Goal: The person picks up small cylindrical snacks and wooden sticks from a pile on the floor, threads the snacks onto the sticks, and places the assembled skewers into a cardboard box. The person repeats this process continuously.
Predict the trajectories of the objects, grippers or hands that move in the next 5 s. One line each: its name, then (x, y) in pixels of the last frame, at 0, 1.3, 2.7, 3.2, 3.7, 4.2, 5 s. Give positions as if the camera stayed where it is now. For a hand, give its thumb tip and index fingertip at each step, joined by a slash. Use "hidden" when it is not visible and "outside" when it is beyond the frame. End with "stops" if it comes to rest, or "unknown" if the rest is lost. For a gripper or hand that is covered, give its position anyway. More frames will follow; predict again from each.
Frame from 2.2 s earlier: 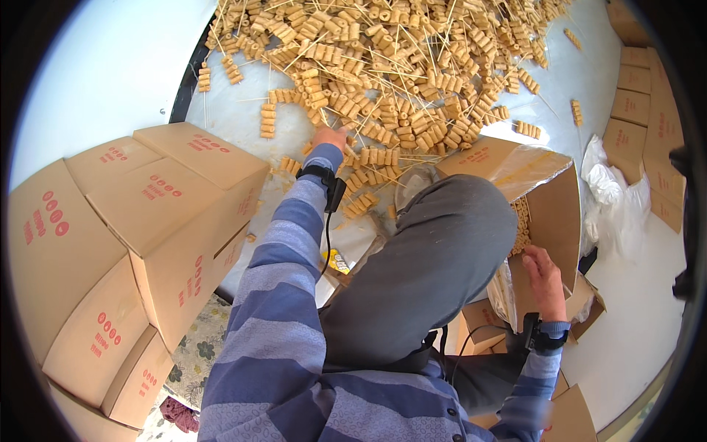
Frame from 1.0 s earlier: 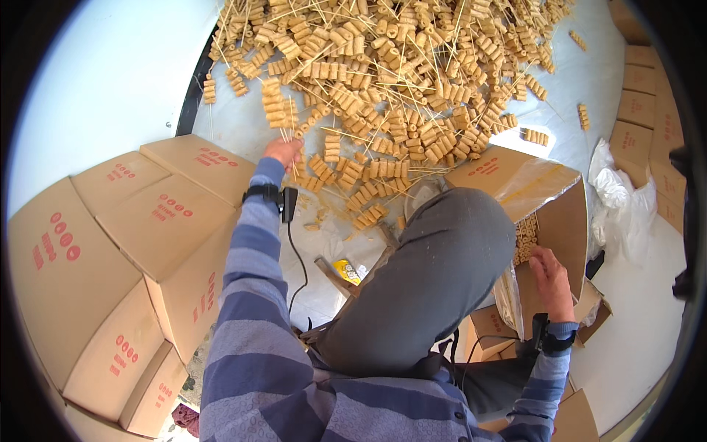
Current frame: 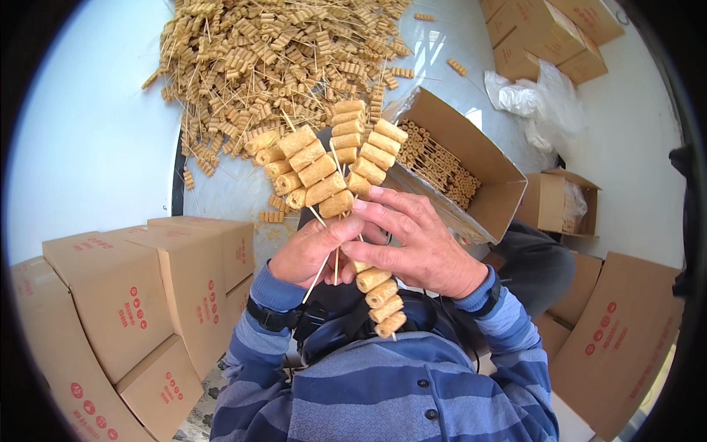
bunch of snack skewers: (329, 164) (412, 189) (439, 214) (424, 217) (420, 222) (422, 223) (408, 217)
left hand: (351, 217)/(373, 244) (422, 260)/(415, 278) (404, 233)/(406, 197) (341, 181)/(407, 158) (368, 188)/(411, 155) (382, 191)/(426, 168) (377, 182)/(406, 173)
right hand: (378, 255)/(352, 248) (450, 237)/(427, 232) (421, 260)/(401, 272) (424, 266)/(395, 275) (416, 276)/(396, 300) (419, 258)/(392, 254) (421, 251)/(402, 257)

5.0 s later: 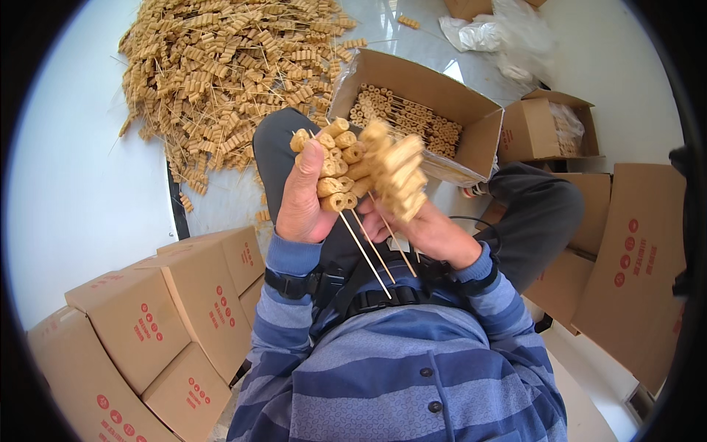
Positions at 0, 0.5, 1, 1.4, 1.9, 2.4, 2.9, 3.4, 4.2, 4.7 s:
bunch of snack skewers: (353, 169) (360, 165) (362, 175) (356, 192) (360, 176) (353, 183) (351, 187) (349, 197) (336, 198) (238, 185)
single snack skewer: hidden hidden hidden hidden hidden hidden hidden hidden (363, 157) (410, 167)
left hand: (303, 143)/(344, 128) (320, 156)/(342, 124) (322, 155)/(356, 134) (321, 181)/(356, 162) (327, 184)/(363, 155) (306, 202)/(344, 133) (311, 175)/(348, 142) (317, 195)/(356, 149) (298, 199)/(341, 155) (185, 192)/(227, 142)
right hand: (379, 201)/(366, 213) (378, 201)/(376, 217) (391, 212)/(385, 211) (400, 207)/(389, 210) (371, 187)/(365, 173) (395, 196)/(402, 174) (386, 207)/(392, 170) (383, 214)/(393, 169) (386, 211)/(388, 166) (432, 205)/(429, 183)

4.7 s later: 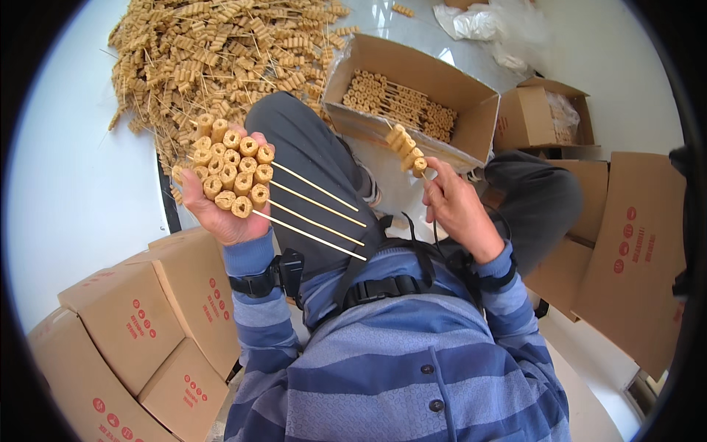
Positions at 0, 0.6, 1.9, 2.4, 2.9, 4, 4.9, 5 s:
bunch of snack skewers: (230, 169) (244, 160) (246, 141) (256, 142) (323, 156) (324, 130) (435, 123) (436, 127)
single snack skewer: (407, 150) (396, 195) (381, 195) (367, 153) (350, 114) hidden hidden hidden
left hand: (175, 177)/(218, 125) (198, 161)/(256, 124) (204, 146)/(259, 120) (212, 133)/(268, 113) (291, 151)/(324, 121) (281, 140)/(331, 114) (426, 139)/(449, 116) (426, 142)/(449, 120)
right hand: (430, 189)/(426, 167) (398, 196)/(403, 203) (378, 186)/(382, 200) (367, 165)/(379, 164) (351, 128)/(348, 121) (334, 185)/(346, 115) (437, 176)/(451, 134) (437, 175)/(451, 134)

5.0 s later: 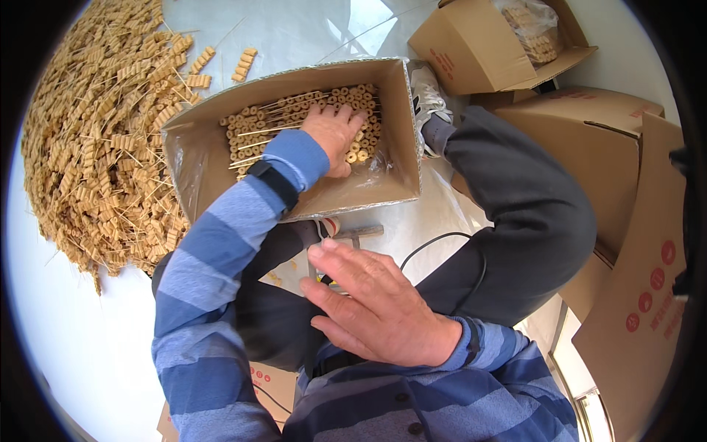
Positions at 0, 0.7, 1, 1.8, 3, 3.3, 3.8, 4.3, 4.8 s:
bunch of snack skewers: (345, 135) (359, 140) (360, 142) hidden hidden hidden hidden hidden hidden
bunch of snack skewers: hidden hidden hidden hidden (255, 258) (258, 264) (260, 266) (242, 239) (257, 239)
left hand: (341, 165)/(360, 111) (363, 166)/(369, 117) (358, 165)/(368, 125) (384, 133)/(384, 125) (268, 232)/(278, 238) (263, 238)/(273, 240) (272, 249)/(276, 247) (250, 219)/(258, 218) (264, 213)/(271, 212)
right hand: (323, 322)/(304, 283) (325, 308)/(308, 271) (323, 302)/(309, 271) (334, 272)/(323, 252) (307, 272)/(297, 261) (311, 269)/(300, 256) (313, 266)/(302, 252) (320, 266)/(310, 254) (328, 261)/(321, 249)

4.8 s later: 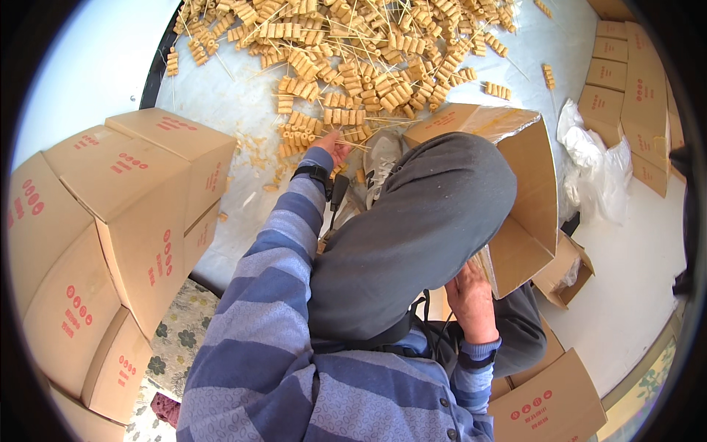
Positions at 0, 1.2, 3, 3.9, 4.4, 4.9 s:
bunch of snack skewers: (298, 133) (304, 103) (643, 272) (546, 293) (537, 315) (524, 312)
left hand: (336, 130)/(340, 138) (346, 125)/(354, 134) (313, 162)/(306, 151) (499, 312)/(515, 308) (537, 331)/(556, 270) (517, 295)/(539, 265)
right hand: (448, 272)/(452, 262) (447, 268)/(451, 257) (610, 280)/(596, 264) (514, 318)/(488, 307) (499, 329)/(471, 325) (487, 343)/(456, 338)

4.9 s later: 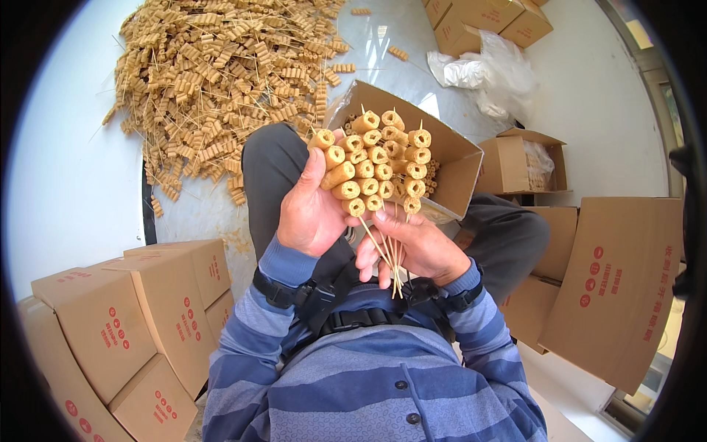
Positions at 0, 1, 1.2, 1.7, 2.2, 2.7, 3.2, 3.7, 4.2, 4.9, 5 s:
bunch of snack skewers: (371, 164) (368, 205) (353, 204) (357, 193) (353, 200) (344, 199) (349, 192) (358, 201) (350, 190) (366, 177) (367, 173)
left hand: (308, 147)/(347, 133) (310, 192)/(354, 168) (309, 193)/(353, 167) (295, 186)/(341, 159) (300, 187)/(352, 167) (292, 183)/(348, 159) (296, 175)/(353, 151) (312, 180)/(367, 159) (310, 168)/(360, 152) (349, 175)/(381, 157) (354, 181)/(380, 161)
right hand: (380, 210)/(355, 225) (379, 245)/(359, 255) (395, 225)/(389, 230) (405, 218)/(383, 237) (385, 233)/(365, 258) (395, 222)/(377, 245) (396, 213)/(377, 245) (386, 228)/(389, 272) (384, 226)/(386, 204) (353, 221)/(382, 161) (356, 220)/(382, 164)

